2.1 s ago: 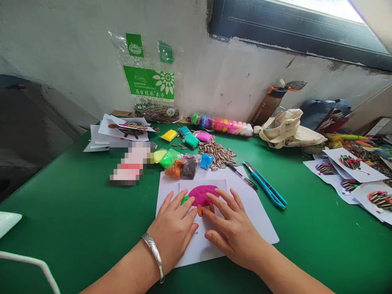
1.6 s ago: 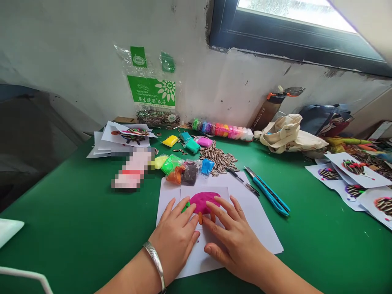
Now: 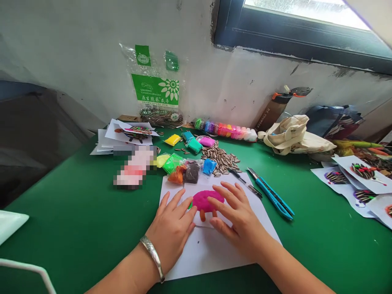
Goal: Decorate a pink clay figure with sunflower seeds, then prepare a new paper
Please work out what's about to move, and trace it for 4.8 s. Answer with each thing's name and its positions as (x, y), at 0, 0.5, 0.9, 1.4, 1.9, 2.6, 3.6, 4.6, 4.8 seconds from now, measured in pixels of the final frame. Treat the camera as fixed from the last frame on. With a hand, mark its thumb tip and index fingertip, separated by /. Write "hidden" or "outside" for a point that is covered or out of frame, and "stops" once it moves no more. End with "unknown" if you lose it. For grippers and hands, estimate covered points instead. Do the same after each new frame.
left hand: (191, 219)/(199, 210) (197, 225)/(204, 213) (194, 224)/(202, 213) (196, 228)/(202, 205) (196, 226)/(202, 206) (199, 226)/(201, 198) (206, 217)/(206, 191) (192, 212)/(194, 195) (189, 213)/(195, 197)
right hand: (213, 218)/(208, 202) (207, 233)/(201, 212) (208, 229)/(202, 212) (220, 206)/(216, 192) (224, 209)/(219, 191) (223, 214)/(220, 190) (220, 228)/(214, 186) (205, 237)/(196, 202) (203, 233)/(195, 203)

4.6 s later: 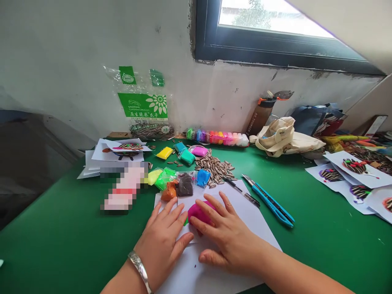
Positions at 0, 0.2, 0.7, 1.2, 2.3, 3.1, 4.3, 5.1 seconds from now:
left hand: (188, 232)/(190, 212) (185, 233)/(190, 214) (185, 232)/(190, 215) (185, 233)/(190, 215) (186, 233)/(190, 215) (186, 232)/(191, 215) (186, 232)/(193, 213) (189, 234)/(195, 217)
right hand: (202, 261)/(191, 220) (200, 257)/(190, 222) (201, 248)/(192, 217) (207, 230)/(201, 207) (205, 230)/(200, 207) (215, 223)/(210, 206) (216, 248)/(205, 224) (206, 254)/(198, 232)

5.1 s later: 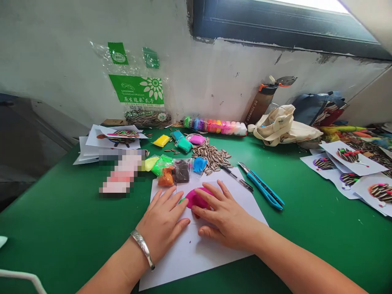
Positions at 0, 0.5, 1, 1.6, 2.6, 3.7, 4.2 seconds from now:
right hand: (199, 233)/(192, 214) (206, 228)/(197, 212) (220, 229)/(208, 207) (218, 235)/(207, 214) (216, 234)/(207, 212) (203, 234)/(193, 210) (215, 225)/(206, 209)

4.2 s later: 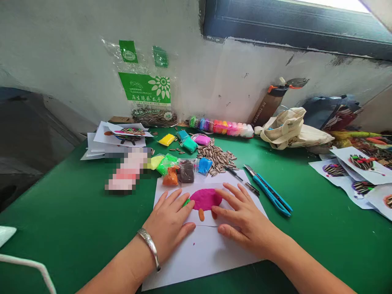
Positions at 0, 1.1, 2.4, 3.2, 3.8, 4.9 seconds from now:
left hand: (189, 221)/(195, 204) (190, 219)/(199, 205) (190, 216)/(198, 201) (184, 205)/(189, 193) (182, 202)/(187, 191) (194, 171)/(192, 159)
right hand: (220, 227)/(211, 211) (217, 233)/(211, 214) (226, 217)/(218, 184) (224, 222)/(220, 183) (222, 232)/(217, 185) (212, 168)/(201, 158)

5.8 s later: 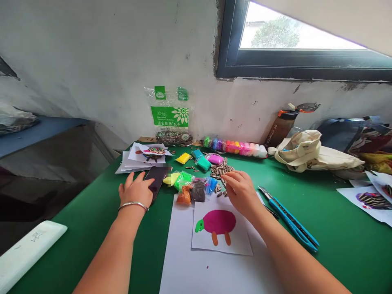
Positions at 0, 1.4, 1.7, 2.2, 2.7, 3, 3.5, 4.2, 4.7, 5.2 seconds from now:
left hand: (146, 186)/(154, 181) (205, 186)/(209, 178) (203, 183)/(206, 176) (203, 184)/(206, 176) (211, 197)/(214, 198) (209, 208)/(211, 211) (207, 204)/(208, 206) (204, 200)/(208, 204) (204, 207)/(208, 210) (204, 203)/(208, 202)
right hand: (229, 183)/(219, 179) (221, 193)/(212, 194) (220, 185)/(214, 184) (218, 188)/(213, 189) (230, 206)/(224, 209) (231, 204)/(226, 209) (223, 190)/(219, 194) (225, 188)/(223, 191) (226, 184)/(222, 185) (233, 210)/(226, 210)

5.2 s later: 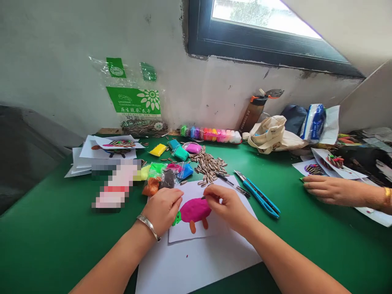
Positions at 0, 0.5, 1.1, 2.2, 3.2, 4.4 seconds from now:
sunflower seed: (203, 198) (195, 207) (182, 211) (184, 212) (185, 213) hidden
left hand: (181, 197)/(186, 195) (180, 203)/(184, 204) (180, 208)/(183, 207) (180, 210)/(186, 205) (182, 211)/(186, 203) (180, 207)/(182, 210)
right hand: (210, 199)/(204, 201) (199, 208)/(192, 222) (187, 208)/(191, 223) (189, 210)/(188, 216) (191, 214)/(194, 226) (179, 186)/(180, 188)

